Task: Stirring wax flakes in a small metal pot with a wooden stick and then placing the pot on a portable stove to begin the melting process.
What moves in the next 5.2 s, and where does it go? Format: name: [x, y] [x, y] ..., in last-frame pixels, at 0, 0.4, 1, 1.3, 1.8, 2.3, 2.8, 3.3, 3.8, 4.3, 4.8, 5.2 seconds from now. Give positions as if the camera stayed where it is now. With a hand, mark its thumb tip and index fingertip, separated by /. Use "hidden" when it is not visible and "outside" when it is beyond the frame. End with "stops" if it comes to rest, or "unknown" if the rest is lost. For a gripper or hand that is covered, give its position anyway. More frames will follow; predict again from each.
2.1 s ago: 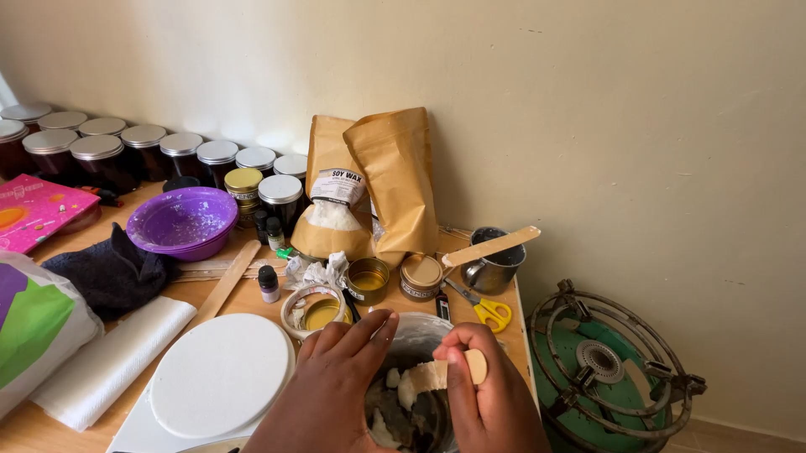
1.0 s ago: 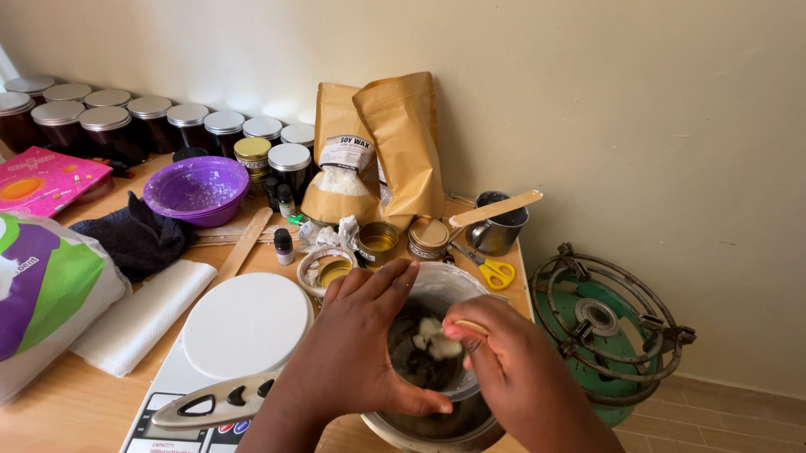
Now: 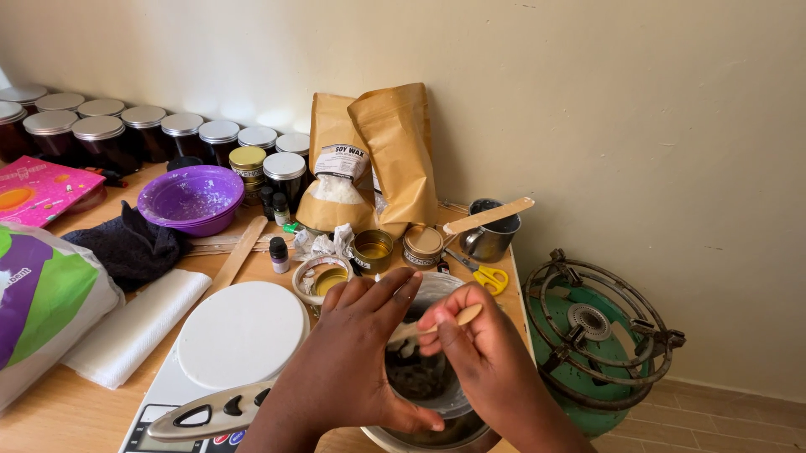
wooden stirring stick: [435, 323] [474, 322] [457, 314] [455, 332] [439, 336] [462, 322] [500, 289] [556, 229] [531, 268] [499, 290] [578, 249] [571, 313]
clear plastic jug of wax: [426, 344] [428, 343] [426, 344] [427, 342] [428, 342] [432, 338] [443, 357] [443, 360] [436, 351] [433, 352] [435, 355] [432, 346]
left hand: [443, 435]/[417, 278] [444, 432]/[416, 275] [444, 435]/[421, 277] [445, 431]/[417, 277] [447, 434]/[417, 279] [417, 311]/[404, 256] [400, 303]/[411, 291] [402, 309]/[414, 295] [391, 300]/[402, 287] [388, 304]/[399, 287] [390, 306]/[403, 287] [385, 301]/[396, 306]
right hand: [439, 312]/[432, 323] [452, 317]/[463, 334] [457, 302]/[459, 310] [437, 326]/[446, 342] [436, 326]/[437, 337] [471, 303]/[468, 278] [538, 246]/[516, 248] [598, 157]/[576, 170] [613, 236]/[569, 255] [544, 246]/[534, 252] [628, 211]/[615, 219] [601, 284]/[580, 293]

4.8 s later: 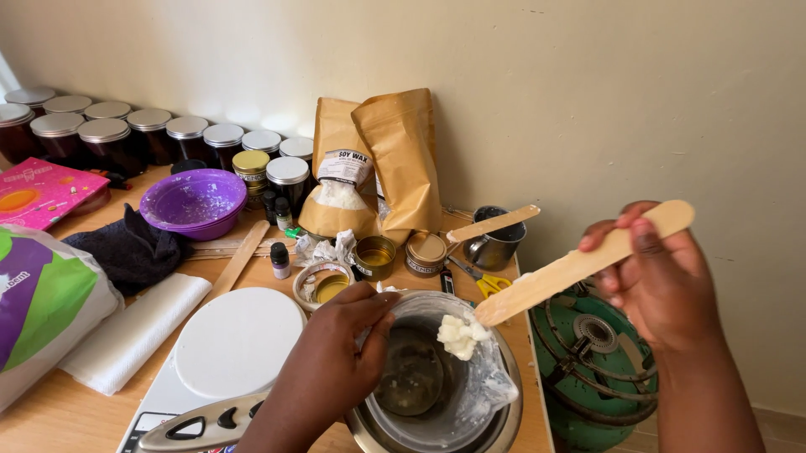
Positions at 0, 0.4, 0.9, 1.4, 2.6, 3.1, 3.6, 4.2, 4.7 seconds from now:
wooden stirring stick: [584, 262] [577, 330] [528, 308] [450, 296] [470, 374] [453, 379] [442, 375] [450, 384] [470, 364]
left hand: [389, 317]/[403, 298] [385, 312]/[396, 317] [382, 314]/[396, 312] [391, 320]/[407, 307] stops
right hand: [638, 224]/[624, 232] [608, 301]/[586, 309] [560, 283]/[541, 286] [468, 290]/[447, 288] [480, 362]/[472, 367] [468, 360]/[438, 372] [465, 353]/[447, 361] [470, 364]/[452, 375] [486, 342]/[486, 352]

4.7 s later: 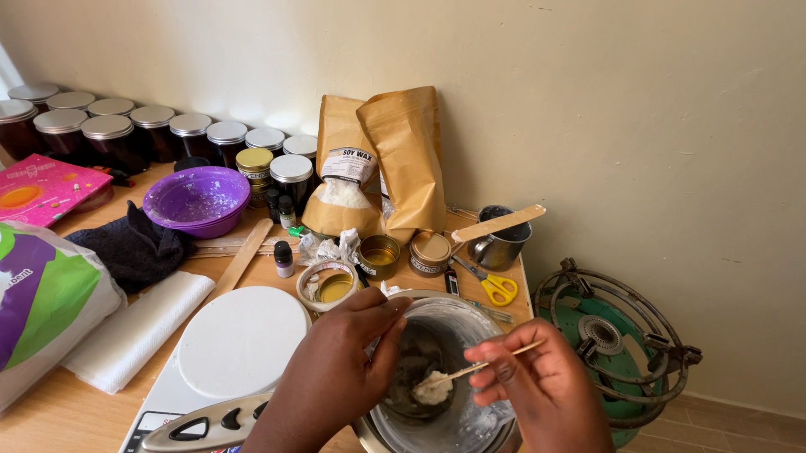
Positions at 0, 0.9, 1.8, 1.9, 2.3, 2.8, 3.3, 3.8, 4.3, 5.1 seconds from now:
wooden stirring stick: [479, 366] [484, 359] [616, 288] [619, 288] [530, 322] [616, 311] [556, 310] [488, 272] [519, 314] [501, 399]
left hand: [399, 324]/[414, 305] [397, 327]/[414, 309] [396, 329]/[413, 311] [394, 327]/[411, 307] [394, 327]/[411, 306] [395, 316]/[397, 334] [394, 317]/[388, 345] [398, 318]/[389, 345] [393, 313]/[393, 334] [400, 313]/[404, 320]
right hand: [495, 343]/[495, 354] [486, 358]/[498, 365] [667, 263]/[657, 265] [702, 248]/[683, 252] [578, 300]/[571, 302] [657, 304]/[605, 301] [590, 282]/[565, 292] [503, 252]/[487, 254] [542, 282]/[530, 299] [520, 396]/[484, 390]

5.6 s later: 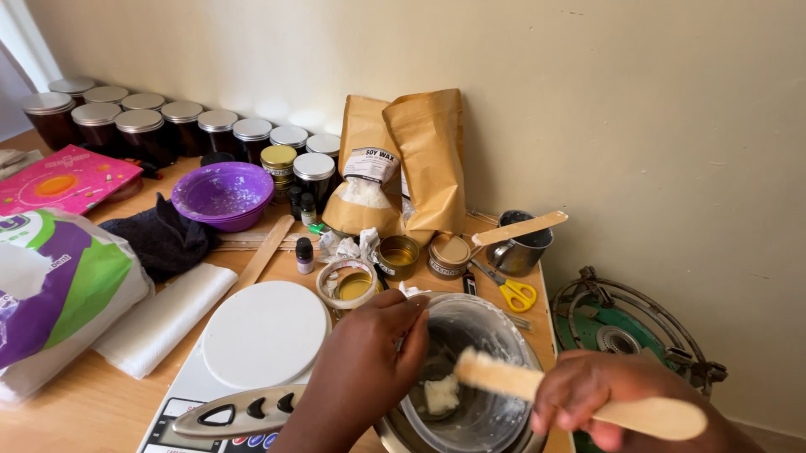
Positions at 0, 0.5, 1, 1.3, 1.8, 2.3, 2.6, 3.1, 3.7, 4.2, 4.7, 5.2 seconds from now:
wooden stirring stick: [573, 395] [567, 358] [515, 304] [485, 348] [520, 349] [509, 360] [469, 365] [480, 364] [485, 364] [502, 363] [491, 391] [471, 396]
left hand: [425, 317]/[431, 323] [427, 322]/[429, 332] [425, 323]/[420, 347] [419, 315]/[416, 335] [432, 323]/[438, 331] [426, 318]/[433, 327] [432, 327]/[445, 314] [433, 326]/[443, 323] [431, 329]/[440, 329] [427, 327]/[439, 323] [425, 326]/[430, 338] [427, 325]/[437, 332]
right hand: [590, 433]/[566, 432] [557, 363]/[581, 355] [512, 297]/[509, 306] [468, 368]/[460, 370] [528, 351]/[513, 349] [503, 369]/[480, 357] [478, 341]/[455, 352] [473, 366]/[454, 358] [488, 370]/[468, 352] [509, 358]/[491, 348] [492, 380]/[480, 389] [471, 385]/[456, 392]

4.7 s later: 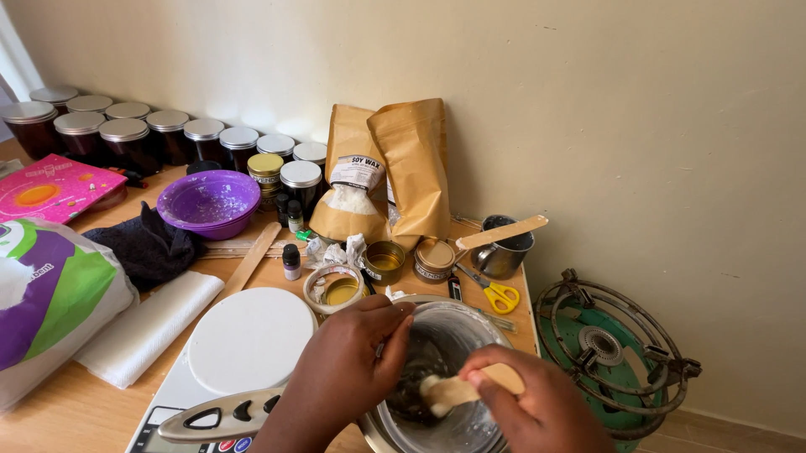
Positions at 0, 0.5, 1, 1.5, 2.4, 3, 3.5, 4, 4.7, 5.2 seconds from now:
wooden stirring stick: [472, 386] [453, 391] [453, 368] [520, 324] [592, 324] [581, 308] [594, 352] [534, 305] [511, 314] [460, 341]
left hand: [407, 324]/[413, 336] [410, 323]/[420, 329] [412, 326]/[427, 324] [412, 331]/[422, 334] [409, 325]/[417, 336] [411, 329]/[421, 334] [400, 317]/[397, 343] [403, 319]/[393, 349] [400, 318]/[386, 348] [404, 316]/[394, 346]
right hand: [473, 375]/[462, 384] [453, 380]/[438, 388] [455, 353]/[438, 356] [534, 309]/[524, 304] [648, 304]/[644, 311] [626, 292]/[632, 291] [618, 334]/[615, 337] [554, 292]/[550, 291] [526, 298]/[520, 298] [466, 347]/[453, 349]

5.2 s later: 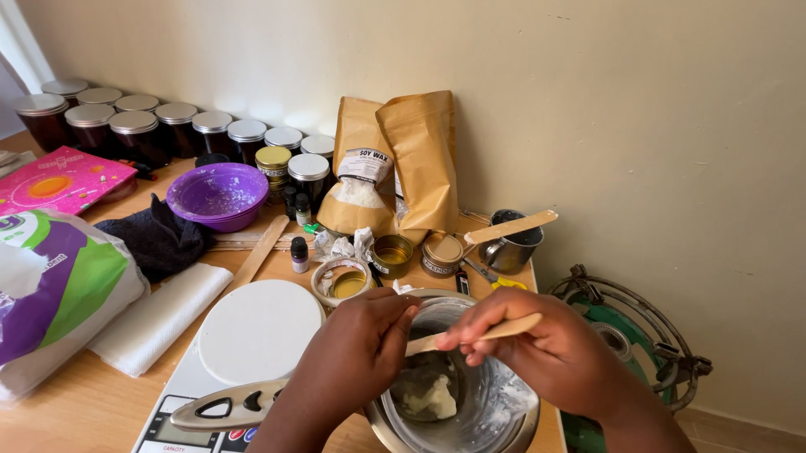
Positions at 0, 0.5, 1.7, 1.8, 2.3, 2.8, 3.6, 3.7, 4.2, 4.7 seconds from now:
wooden stirring stick: [472, 335] [500, 370] [534, 344] [522, 341] [630, 301] [607, 366] [470, 363] [465, 378] [500, 365] [537, 371]
left hand: [414, 309]/[404, 339] [418, 314]/[399, 346] [414, 312]/[394, 346] [414, 312]/[394, 346] [416, 316]/[408, 344] [410, 313]/[391, 344] [416, 313]/[397, 346] [416, 312]/[399, 348] [419, 313]/[397, 349] [423, 317]/[432, 323]
right hand: [478, 341]/[465, 343] [498, 363]/[469, 368] [594, 296]/[583, 299] [573, 299]/[572, 298] [687, 274]/[684, 276] [641, 355]/[647, 349] [510, 366]/[476, 375] [500, 393]/[482, 396] [533, 377]/[515, 372] [574, 358]/[543, 358]

